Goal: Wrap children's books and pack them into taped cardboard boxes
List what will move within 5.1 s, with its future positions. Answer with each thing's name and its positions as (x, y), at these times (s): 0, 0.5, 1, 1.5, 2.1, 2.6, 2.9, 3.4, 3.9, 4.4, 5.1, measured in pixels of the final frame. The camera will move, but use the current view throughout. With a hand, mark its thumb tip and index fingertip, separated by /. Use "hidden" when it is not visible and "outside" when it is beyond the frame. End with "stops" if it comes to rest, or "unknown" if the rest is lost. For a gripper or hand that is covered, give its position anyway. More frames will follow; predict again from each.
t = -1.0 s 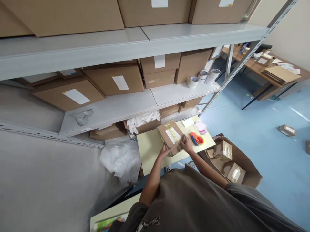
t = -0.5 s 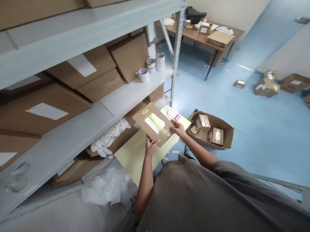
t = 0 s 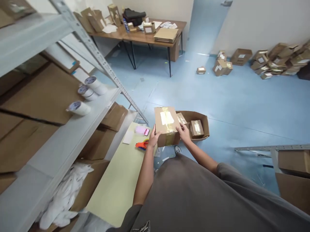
small taped cardboard box with white label: (167, 125) (187, 127) (187, 133) (187, 133) (187, 133) (187, 133) (187, 133) hidden hidden hidden hidden
orange and blue tape dispenser: (142, 145) (142, 145) (142, 145) (142, 145) (142, 145) (146, 145) (148, 143) (132, 145) (109, 169) (100, 175) (93, 153)
left hand: (161, 130)/(156, 122) (201, 109)/(198, 105) (187, 111)/(185, 107) (148, 129)/(144, 125) (115, 167)/(111, 165) (142, 156)/(137, 155) (146, 160)/(143, 159) (125, 167)/(123, 165) (86, 197)/(85, 187) (75, 198)/(81, 192) (58, 179)/(68, 173)
right hand: (177, 127)/(178, 122) (210, 124)/(210, 124) (205, 114)/(204, 112) (161, 122)/(160, 118) (130, 146)/(127, 140) (146, 148)/(145, 146) (148, 149)/(148, 146) (136, 151)/(133, 144) (112, 181)/(114, 167) (103, 186)/(103, 172) (98, 156)/(95, 149)

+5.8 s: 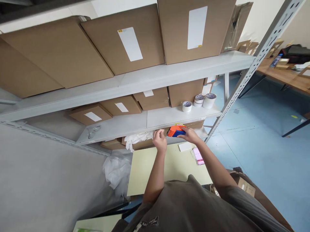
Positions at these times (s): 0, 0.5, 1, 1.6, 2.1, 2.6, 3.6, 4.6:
orange and blue tape dispenser: (177, 131) (179, 124) (174, 115) (177, 115) stops
small children's book with blue back cover: hidden hidden outside outside outside outside outside (97, 214)
left hand: (162, 131)/(164, 131) (162, 130)/(152, 125) (154, 135)/(152, 134) (150, 149)/(153, 149) (137, 175)/(139, 173) outside outside outside/(86, 223)
right hand: (177, 136)/(178, 132) (179, 128)/(180, 124) (175, 118)/(175, 114) (175, 140)/(172, 134) (159, 159)/(155, 152) (112, 217)/(104, 208) outside (102, 213)/(105, 201)

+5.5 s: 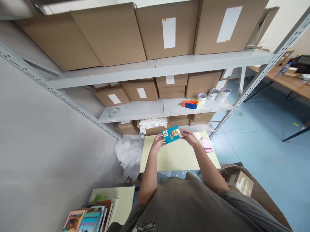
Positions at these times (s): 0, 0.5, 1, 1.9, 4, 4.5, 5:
small children's book with blue back cover: (171, 134) (166, 134) (166, 132) (169, 129) (158, 144) (150, 142) (149, 141)
left hand: (166, 138)/(164, 134) (162, 139)/(161, 135) (170, 140)/(167, 132) (169, 135)/(168, 129) unknown
right hand: (181, 132)/(180, 129) (170, 133)/(170, 129) (166, 134)/(166, 133) (174, 134)/(174, 127) (158, 148)/(160, 146) (150, 142)/(152, 141) (172, 139)/(173, 136)

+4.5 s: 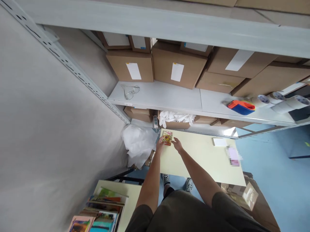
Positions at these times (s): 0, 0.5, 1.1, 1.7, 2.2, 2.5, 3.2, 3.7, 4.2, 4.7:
orange and blue tape dispenser: (241, 107) (241, 107) (241, 107) (236, 106) (231, 138) (223, 156) (234, 169) (231, 171) stops
right hand: (171, 140)/(171, 138) (206, 148)/(206, 143) (245, 127)/(246, 119) (239, 111)/(238, 108) (234, 144)/(232, 141) (228, 163)/(224, 160) (228, 167)/(225, 161) (195, 171)/(192, 159) (151, 197)/(147, 184) (148, 169)/(145, 160)

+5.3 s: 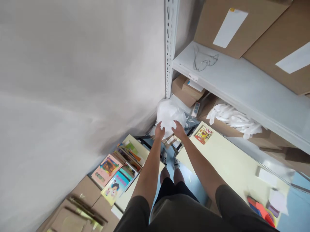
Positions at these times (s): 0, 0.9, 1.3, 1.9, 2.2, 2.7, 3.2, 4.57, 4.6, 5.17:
small children's book with blue back cover: (203, 134) (203, 134) (203, 134) (203, 134) (203, 134) (203, 134) (203, 134) (203, 134) (203, 134) (195, 130)
white foam wrapping sheet: (168, 122) (163, 122) (181, 120) (228, 156) (236, 177) (222, 171) (210, 167) stops
left hand: (164, 127)/(162, 121) (164, 114)/(165, 110) (176, 109)/(178, 103) (212, 149)/(209, 145) (224, 166)/(217, 159) (209, 152)/(205, 148) (198, 142)/(196, 139) (195, 143)/(194, 135) (194, 141)/(194, 134) (188, 133)/(188, 130)
right hand: (172, 128)/(173, 120) (170, 115)/(166, 112) (197, 112)/(191, 106) (275, 162)/(267, 154) (292, 190)/(282, 183) (265, 191)/(257, 188) (244, 192)/(237, 190) (208, 152)/(211, 145) (206, 150)/(210, 142) (195, 140)/(197, 133)

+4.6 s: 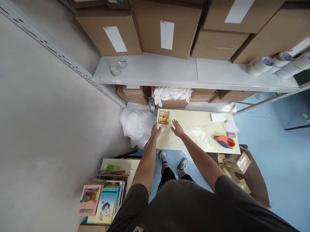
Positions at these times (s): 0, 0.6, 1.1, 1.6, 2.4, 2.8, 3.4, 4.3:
small children's book with blue back cover: (164, 117) (156, 119) (168, 134) (168, 135) (180, 137) (179, 136) (177, 135) (185, 134)
left hand: (160, 127)/(157, 122) (153, 125)/(153, 122) (164, 139)/(163, 136) (164, 141)/(162, 140) (184, 147)/(183, 142) (176, 139)/(173, 137) (177, 142)/(174, 138) (182, 141)/(181, 137)
right hand: (170, 128)/(171, 121) (160, 127)/(160, 120) (172, 137)/(171, 136) (171, 148)/(171, 136) (186, 139)/(183, 137) (180, 141)/(180, 138) (180, 141)/(180, 134) (190, 139)/(188, 135)

